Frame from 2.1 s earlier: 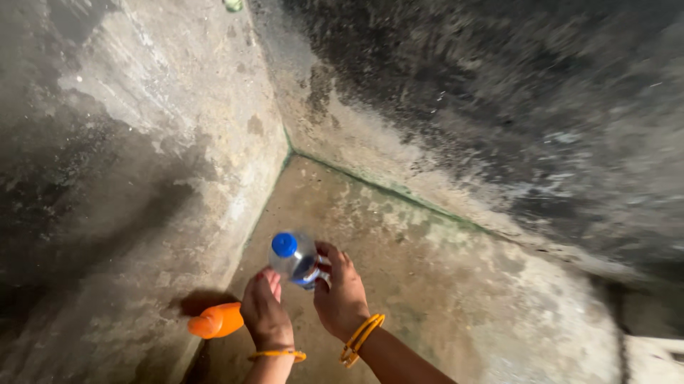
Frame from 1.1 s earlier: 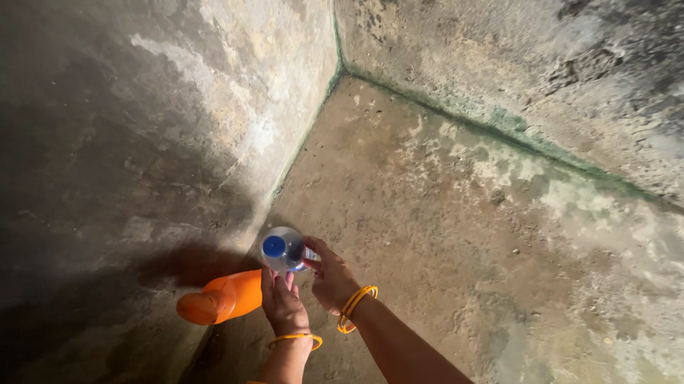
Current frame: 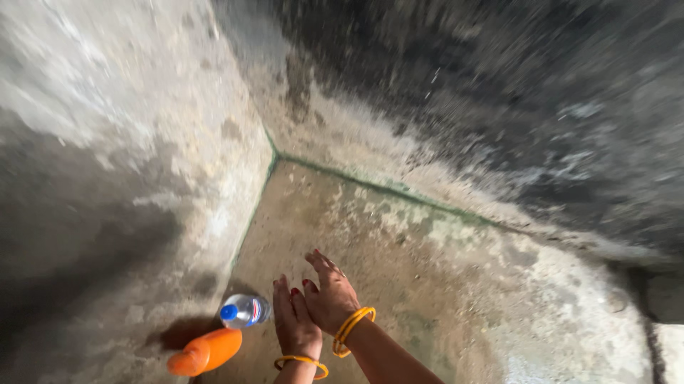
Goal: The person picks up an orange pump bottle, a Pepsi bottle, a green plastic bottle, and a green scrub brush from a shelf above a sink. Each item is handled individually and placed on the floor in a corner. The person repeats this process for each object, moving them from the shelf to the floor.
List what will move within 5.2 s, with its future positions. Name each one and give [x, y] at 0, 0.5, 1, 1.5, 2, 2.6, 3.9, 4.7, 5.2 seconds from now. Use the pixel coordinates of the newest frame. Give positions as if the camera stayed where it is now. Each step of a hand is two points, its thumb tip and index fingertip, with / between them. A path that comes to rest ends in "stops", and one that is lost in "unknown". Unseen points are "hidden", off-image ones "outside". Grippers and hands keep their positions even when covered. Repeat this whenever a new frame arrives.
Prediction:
left hand: [295, 294]/[285, 278] [327, 281]/[320, 249] [350, 104]/[330, 64] unknown
right hand: [309, 284]/[309, 258] [350, 279]/[333, 245] [444, 38]/outside unknown

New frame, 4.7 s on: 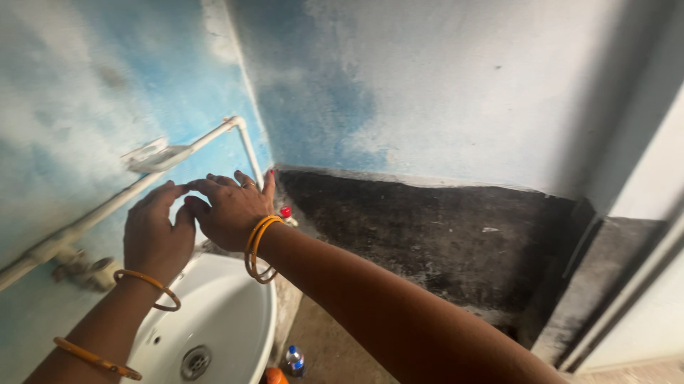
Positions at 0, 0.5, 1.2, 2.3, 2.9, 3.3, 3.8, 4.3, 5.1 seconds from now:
left hand: [186, 207]/[185, 190] [75, 248]/[73, 225] outside unknown
right hand: [187, 203]/[187, 187] [72, 246]/[69, 227] outside unknown

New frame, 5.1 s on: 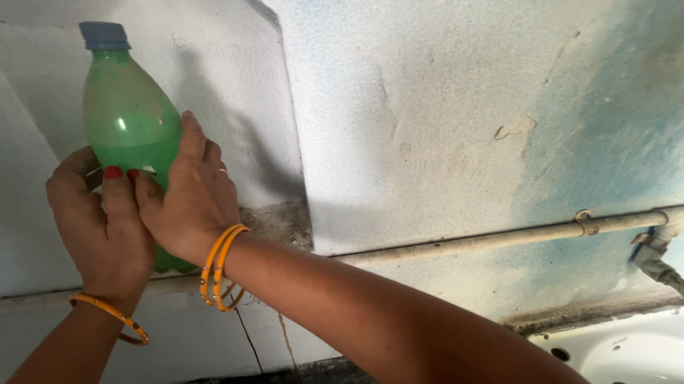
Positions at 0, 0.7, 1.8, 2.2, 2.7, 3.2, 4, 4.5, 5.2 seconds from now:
green plastic bottle: [137, 144] [265, 139] outside outside outside outside hidden outside outside
left hand: [113, 171]/[101, 153] [230, 164]/[208, 145] outside/[667, 133] outside outside outside outside outside outside
right hand: [139, 181]/[197, 115] [251, 178]/[308, 105] outside outside outside unknown

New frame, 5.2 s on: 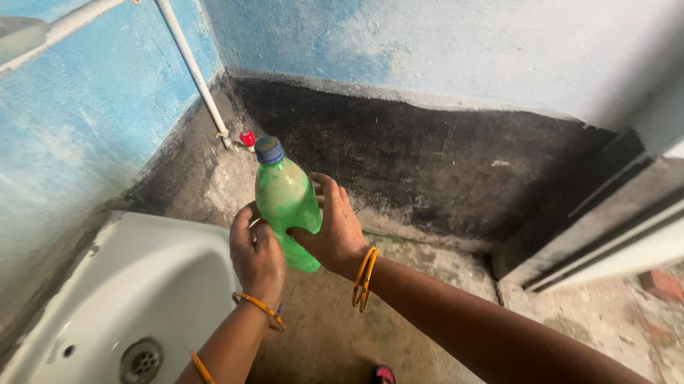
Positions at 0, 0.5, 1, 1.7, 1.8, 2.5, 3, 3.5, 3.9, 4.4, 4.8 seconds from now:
green plastic bottle: [289, 205] [319, 171] [311, 191] [291, 243] [286, 248] [266, 275] [264, 279] [273, 266] stops
left hand: [262, 224]/[262, 202] [299, 195]/[295, 178] [293, 217]/[294, 203] [270, 252]/[272, 251] [262, 257]/[267, 256] [246, 281]/[250, 280] [246, 285]/[250, 284] [252, 279]/[243, 273] [287, 253]/[276, 243] [319, 222]/[308, 211] [325, 191]/[314, 178]
right hand: [288, 236]/[314, 173] [319, 199]/[330, 157] [315, 212]/[321, 183] [303, 255]/[296, 241] [299, 260]/[291, 247] [283, 281]/[272, 273] [281, 285]/[272, 278] [281, 273]/[283, 259] [301, 250]/[305, 238] [327, 220]/[333, 208] [331, 187]/[339, 173]

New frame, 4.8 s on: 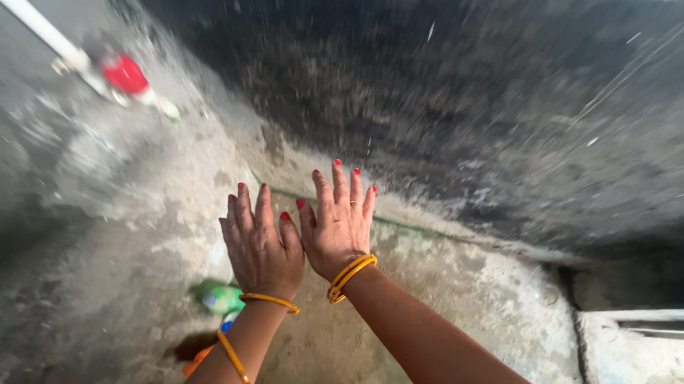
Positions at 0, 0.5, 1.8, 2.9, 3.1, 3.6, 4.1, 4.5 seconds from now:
left hand: [285, 217]/[262, 185] [186, 114]/[138, 47] unknown
right hand: [301, 207]/[320, 172] [198, 95]/[235, 15] unknown

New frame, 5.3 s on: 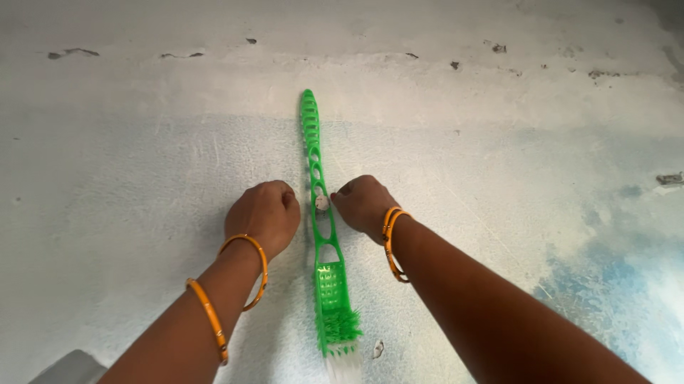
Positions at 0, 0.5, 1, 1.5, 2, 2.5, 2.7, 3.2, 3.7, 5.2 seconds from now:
green scrub brush: [322, 213] [326, 217] [326, 221] [326, 218] [326, 210] [344, 200] [377, 213] [541, 282] outside outside
left hand: [289, 196]/[290, 204] [317, 219]/[318, 223] [320, 205]/[320, 210] [321, 199]/[321, 205] [323, 194]/[318, 198] [339, 188]/[328, 189] [373, 197]/[360, 203] [546, 256]/[539, 266] outside outside
right hand: [332, 196]/[340, 201] [328, 216]/[327, 221] [329, 210]/[328, 211] [324, 204]/[327, 213] [327, 198]/[327, 204] [347, 190]/[344, 198] [376, 203]/[372, 209] [549, 287]/[538, 286] outside outside

